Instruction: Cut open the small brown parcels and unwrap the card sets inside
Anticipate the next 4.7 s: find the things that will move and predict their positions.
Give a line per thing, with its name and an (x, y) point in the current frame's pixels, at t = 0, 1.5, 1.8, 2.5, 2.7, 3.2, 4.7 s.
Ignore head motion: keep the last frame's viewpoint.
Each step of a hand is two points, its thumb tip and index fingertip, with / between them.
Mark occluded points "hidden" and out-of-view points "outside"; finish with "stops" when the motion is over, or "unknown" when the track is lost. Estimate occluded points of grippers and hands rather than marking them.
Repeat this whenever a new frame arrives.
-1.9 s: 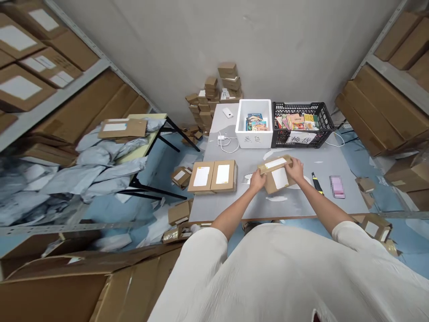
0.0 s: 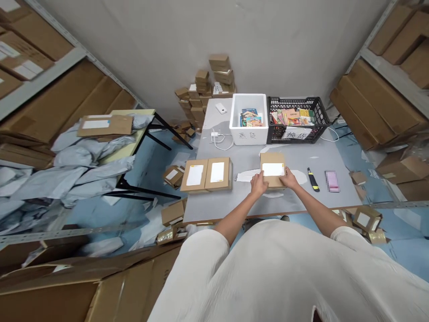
small brown taped parcel with white labels: (273, 170) (286, 177) stops
left hand: (267, 182)/(263, 171) (275, 182)/(271, 169) unknown
right hand: (281, 176)/(281, 168) (299, 180)/(300, 175) (296, 176)/(299, 167) (300, 170)/(301, 173) (299, 175)/(301, 178) (298, 173)/(298, 171) (297, 177)/(299, 172)

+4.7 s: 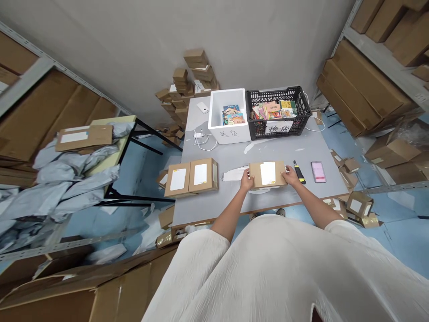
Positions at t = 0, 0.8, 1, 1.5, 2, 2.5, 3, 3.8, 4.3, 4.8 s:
small brown taped parcel with white labels: (267, 174) (268, 173) (268, 172) (274, 167) (267, 162) (266, 160) (273, 159) (251, 165) (262, 169) (263, 170)
left hand: (254, 177)/(251, 168) (254, 174)/(250, 173) (254, 174)/(249, 172) (260, 173)/(255, 168) (269, 165)/(269, 159) (260, 167)/(261, 163) (275, 169)/(280, 163) (242, 174)/(241, 165) (249, 177)/(248, 170) (257, 180)/(259, 174)
right hand: (282, 172)/(285, 166) (281, 171)/(284, 170) (281, 171)/(284, 171) (288, 165)/(290, 162) (272, 164)/(272, 160) (272, 165)/(276, 156) (281, 163)/(285, 158) (266, 169)/(265, 167) (273, 172)/(274, 168) (293, 176)/(291, 174)

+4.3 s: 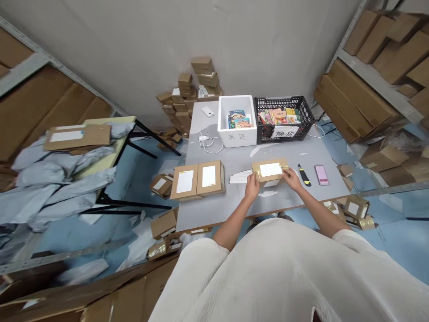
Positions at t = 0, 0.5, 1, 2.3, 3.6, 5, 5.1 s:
black and yellow utility knife: (304, 175) (304, 173) (302, 172) (272, 165) (269, 168) (308, 159) (307, 159)
left hand: (258, 178)/(256, 171) (266, 181)/(268, 175) (268, 179)/(266, 174) (262, 185)/(264, 175) (262, 186)/(265, 175) (265, 181)/(265, 173) (271, 179)/(271, 171)
right hand: (281, 173)/(281, 170) (299, 178)/(296, 176) (301, 178)/(302, 174) (275, 167)/(273, 168) (271, 169)/(271, 170) (308, 161)/(306, 162) (307, 162)/(305, 163)

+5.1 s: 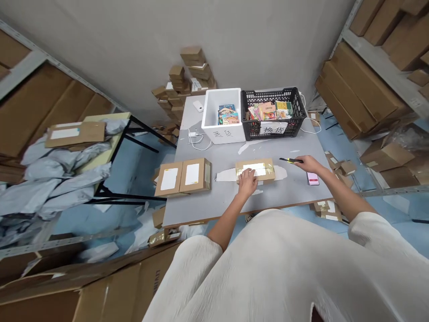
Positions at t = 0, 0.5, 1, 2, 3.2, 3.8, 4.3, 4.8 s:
black and yellow utility knife: (293, 160) (284, 169) (278, 165) (285, 170) (286, 168) (270, 160) (270, 163) (276, 164)
left hand: (255, 180)/(256, 171) (264, 179)/(265, 169) (263, 181)/(264, 171) (260, 168)/(263, 161) (261, 172)/(264, 162) (259, 183)/(257, 172) (249, 175)/(249, 170) (266, 170)/(258, 160)
right hand: (294, 163)/(293, 164) (284, 171)/(285, 174) (281, 166)/(281, 166) (287, 170)/(286, 173) (286, 170)/(284, 164) (271, 163)/(269, 160) (270, 167)/(271, 164) (275, 167)/(277, 167)

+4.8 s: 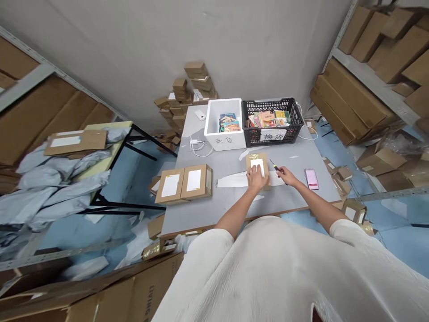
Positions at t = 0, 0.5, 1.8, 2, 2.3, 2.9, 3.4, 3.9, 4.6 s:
small brown taped parcel with white labels: (257, 170) (258, 171) (253, 178) stops
black and yellow utility knife: (277, 169) (280, 169) (277, 172) (278, 175) (287, 184) (283, 176) (280, 178) stops
left hand: (267, 175)/(259, 165) (258, 186)/(264, 170) (261, 186)/(265, 177) (261, 187)/(265, 177) (260, 186)/(264, 176) (259, 173)/(260, 160) (261, 175)/(261, 161) (261, 175)/(261, 166) (260, 175)/(259, 167)
right hand: (275, 171)/(278, 172) (277, 169)/(279, 170) (277, 173)/(277, 174) (277, 178)/(282, 180) (280, 183)/(285, 185) (282, 177)/(280, 177) (281, 181)/(279, 177) (278, 182)/(275, 177) (278, 181)/(275, 176)

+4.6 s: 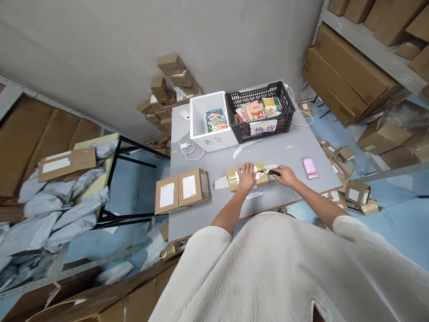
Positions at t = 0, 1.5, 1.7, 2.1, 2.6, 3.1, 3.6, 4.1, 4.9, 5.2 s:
small brown taped parcel with white labels: (247, 176) (250, 175) (251, 175) (253, 176) (256, 182) (254, 170) (256, 174) (254, 169) stops
black and yellow utility knife: (273, 173) (264, 164) (265, 164) (269, 162) (273, 161) (277, 168) (279, 166) (276, 160) (254, 166) (251, 166)
left hand: (255, 172)/(254, 164) (245, 186)/(233, 175) (246, 186)/(234, 174) (246, 185)/(233, 173) (245, 177)/(236, 172) (245, 183)/(240, 177) (244, 182)/(237, 178) (245, 184)/(242, 174) (250, 189)/(248, 175) (249, 188)/(248, 175)
right hand: (274, 175)/(271, 170) (264, 169)/(264, 166) (265, 168)/(266, 166) (267, 168)/(268, 164) (269, 164)/(270, 161) (274, 169)/(277, 168) (275, 166)/(277, 166) (272, 161)/(273, 160) (251, 168)/(253, 168) (247, 169)/(250, 168)

